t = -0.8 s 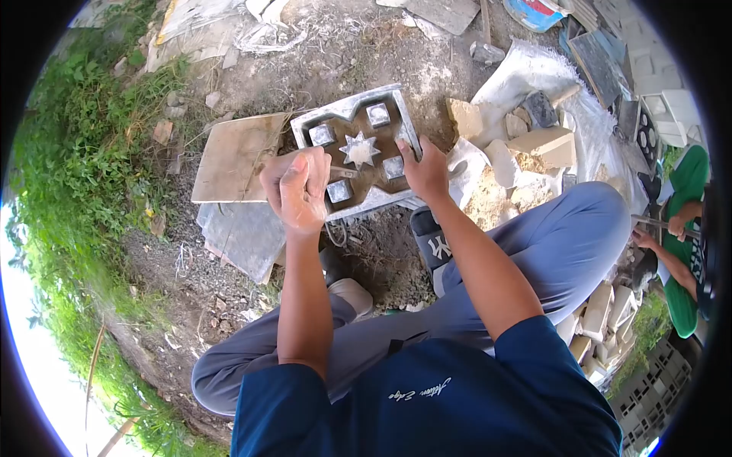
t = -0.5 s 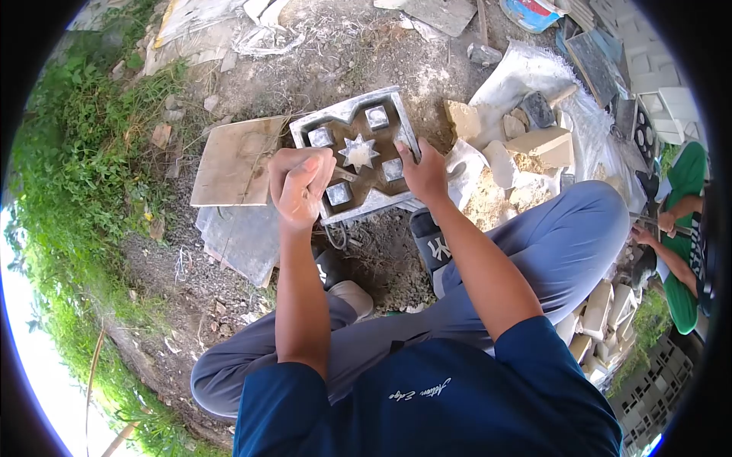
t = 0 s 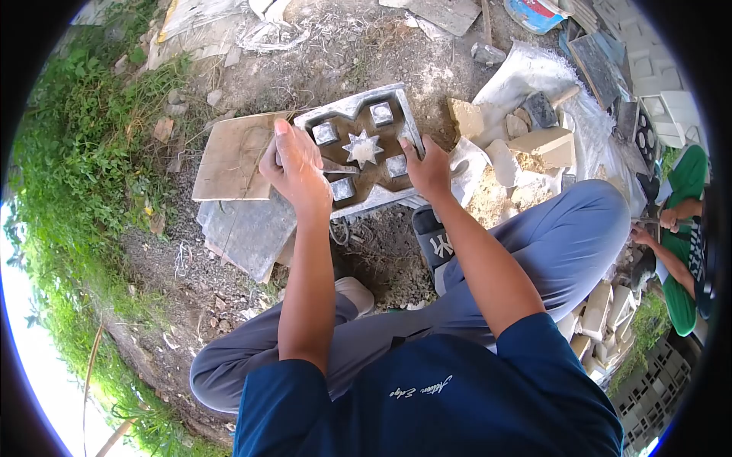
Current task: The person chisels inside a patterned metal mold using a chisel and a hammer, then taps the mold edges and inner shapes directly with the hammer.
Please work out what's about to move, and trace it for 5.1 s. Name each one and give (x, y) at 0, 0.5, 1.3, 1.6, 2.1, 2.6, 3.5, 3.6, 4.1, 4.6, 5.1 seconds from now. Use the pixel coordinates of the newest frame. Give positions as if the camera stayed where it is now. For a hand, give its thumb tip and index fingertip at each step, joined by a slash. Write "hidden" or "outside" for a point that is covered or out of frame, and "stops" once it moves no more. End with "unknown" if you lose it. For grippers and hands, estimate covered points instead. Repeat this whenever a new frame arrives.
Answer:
metal chisel: (340, 168) (350, 169) (367, 172) (369, 169) (368, 171) (369, 169) (368, 174) (370, 171) (365, 174) (371, 173) (366, 169)
left hand: (277, 120)/(301, 164) (352, 141)/(335, 182) (342, 147)/(344, 165) (344, 148)/(338, 173) (324, 151)/(320, 182) (335, 165)/(324, 195) (342, 146)/(337, 181) (342, 161)/(333, 189) (348, 149)/(344, 176) (344, 153)/(339, 183) (338, 154)/(326, 185)

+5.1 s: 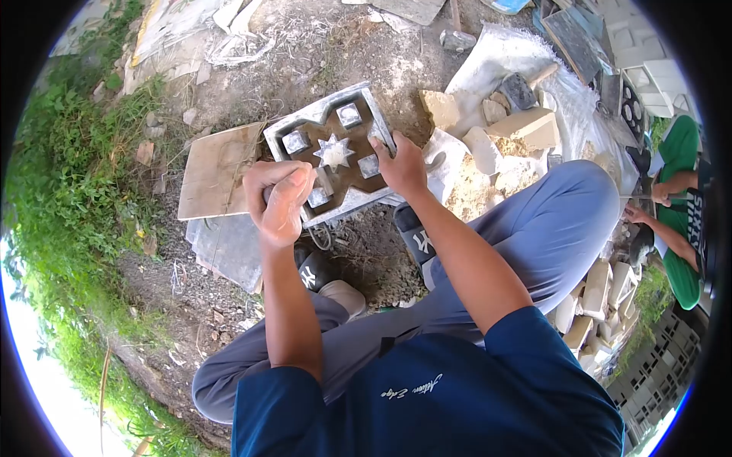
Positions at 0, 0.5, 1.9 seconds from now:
left hand: (292, 169)/(286, 200) (295, 162)/(295, 193) (273, 175)/(274, 204)

